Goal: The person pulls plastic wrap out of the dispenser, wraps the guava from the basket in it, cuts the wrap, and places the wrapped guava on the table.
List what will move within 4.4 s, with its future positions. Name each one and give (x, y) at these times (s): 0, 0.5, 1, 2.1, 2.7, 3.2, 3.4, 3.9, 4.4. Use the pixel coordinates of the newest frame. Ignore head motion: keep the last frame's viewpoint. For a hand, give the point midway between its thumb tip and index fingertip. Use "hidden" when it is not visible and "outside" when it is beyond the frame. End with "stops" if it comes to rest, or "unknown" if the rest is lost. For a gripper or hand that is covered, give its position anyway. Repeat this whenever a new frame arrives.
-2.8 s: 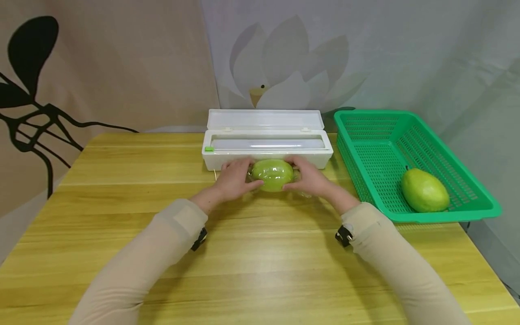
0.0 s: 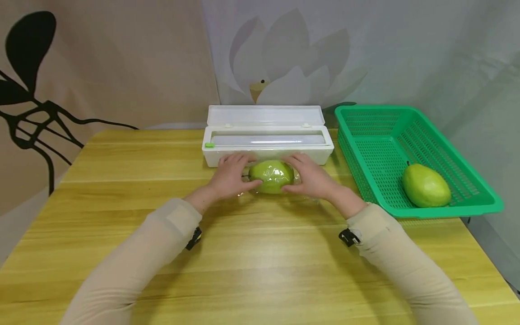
clear plastic wrap sheet: (272, 175) (272, 176) (262, 169) stops
left hand: (255, 169) (250, 166) (208, 142) (207, 146) stops
right hand: (276, 173) (278, 173) (268, 159) (212, 141) (206, 145) (209, 146) (209, 146) stops

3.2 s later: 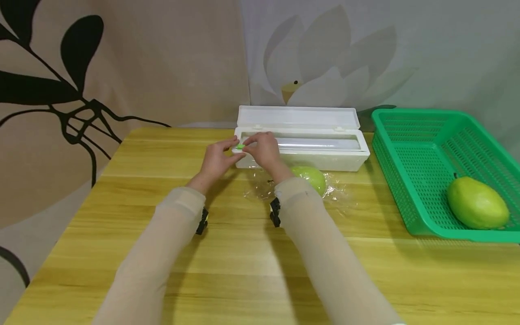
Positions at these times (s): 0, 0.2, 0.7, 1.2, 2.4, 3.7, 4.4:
small green slide cutter: (240, 146) (241, 146) (243, 146) (244, 147) (260, 148) (297, 150) (301, 148)
right hand: (238, 147) (239, 147) (241, 147) (242, 147) (258, 148) (295, 150) (298, 149)

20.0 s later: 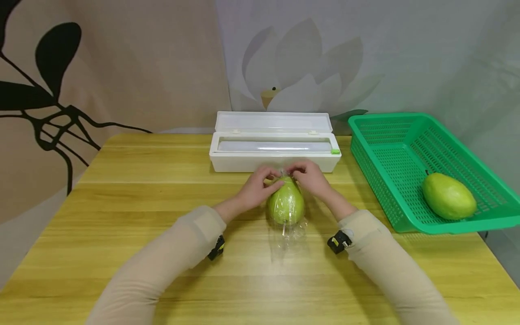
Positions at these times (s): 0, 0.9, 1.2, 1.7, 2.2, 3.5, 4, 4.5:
left hand: (277, 181) (279, 181) (280, 184) (268, 209) (273, 233) (271, 225) (274, 227) (273, 215)
right hand: (284, 172) (285, 187) (285, 185) (296, 199) (297, 210) (298, 228) (292, 231) (293, 226)

